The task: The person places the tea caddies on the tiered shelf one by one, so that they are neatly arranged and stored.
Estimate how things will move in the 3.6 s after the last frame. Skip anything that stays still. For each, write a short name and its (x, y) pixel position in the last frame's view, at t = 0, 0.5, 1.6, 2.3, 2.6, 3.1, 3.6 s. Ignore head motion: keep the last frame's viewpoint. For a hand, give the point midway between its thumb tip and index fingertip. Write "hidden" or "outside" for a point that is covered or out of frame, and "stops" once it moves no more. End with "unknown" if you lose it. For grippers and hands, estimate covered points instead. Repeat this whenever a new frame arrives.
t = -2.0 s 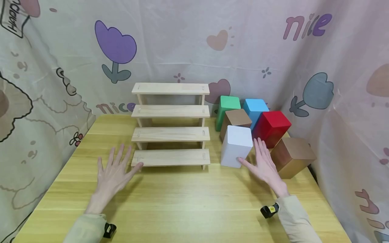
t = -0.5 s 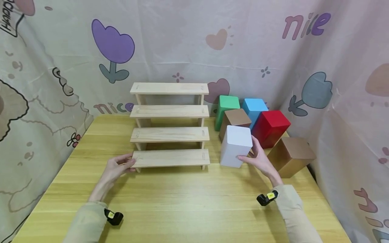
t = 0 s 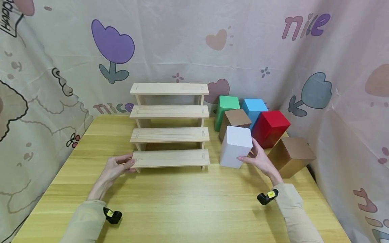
white tea caddy: (236, 147) (235, 148) (228, 118) (199, 75) (183, 68) (166, 70) (159, 67)
right hand: (240, 146) (240, 146) (232, 117) (203, 72) (187, 63) (170, 63) (164, 60)

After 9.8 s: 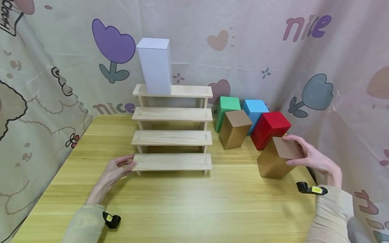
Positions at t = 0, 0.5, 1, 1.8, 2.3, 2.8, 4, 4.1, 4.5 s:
gold-brown tea caddy: (280, 158) (267, 155) (259, 154) (255, 146) (253, 132) (247, 113) (210, 69) (208, 68) (202, 65)
right hand: (285, 151) (272, 149) (265, 148) (262, 140) (260, 125) (253, 99) (214, 51) (212, 50) (204, 46)

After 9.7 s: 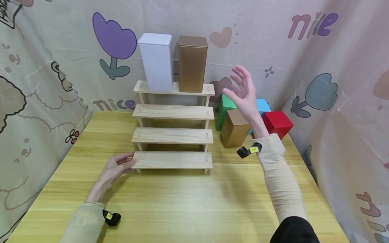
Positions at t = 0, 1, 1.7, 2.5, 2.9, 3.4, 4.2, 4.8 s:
gold-brown tea caddy: (235, 128) (235, 128) (236, 128) (236, 131) (236, 132) (236, 132) (239, 126) (242, 117)
right hand: (228, 77) (249, 117) (243, 122) (244, 124) (242, 125) (243, 124) (246, 118) (250, 109)

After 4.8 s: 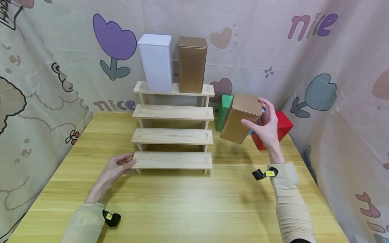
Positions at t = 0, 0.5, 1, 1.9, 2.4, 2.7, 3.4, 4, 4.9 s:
gold-brown tea caddy: (241, 118) (236, 109) (225, 104) (197, 98) (179, 96) (171, 95) (160, 92) (157, 94) (155, 94)
right hand: (249, 109) (245, 100) (232, 92) (201, 85) (181, 82) (171, 81) (160, 78) (156, 79) (155, 80)

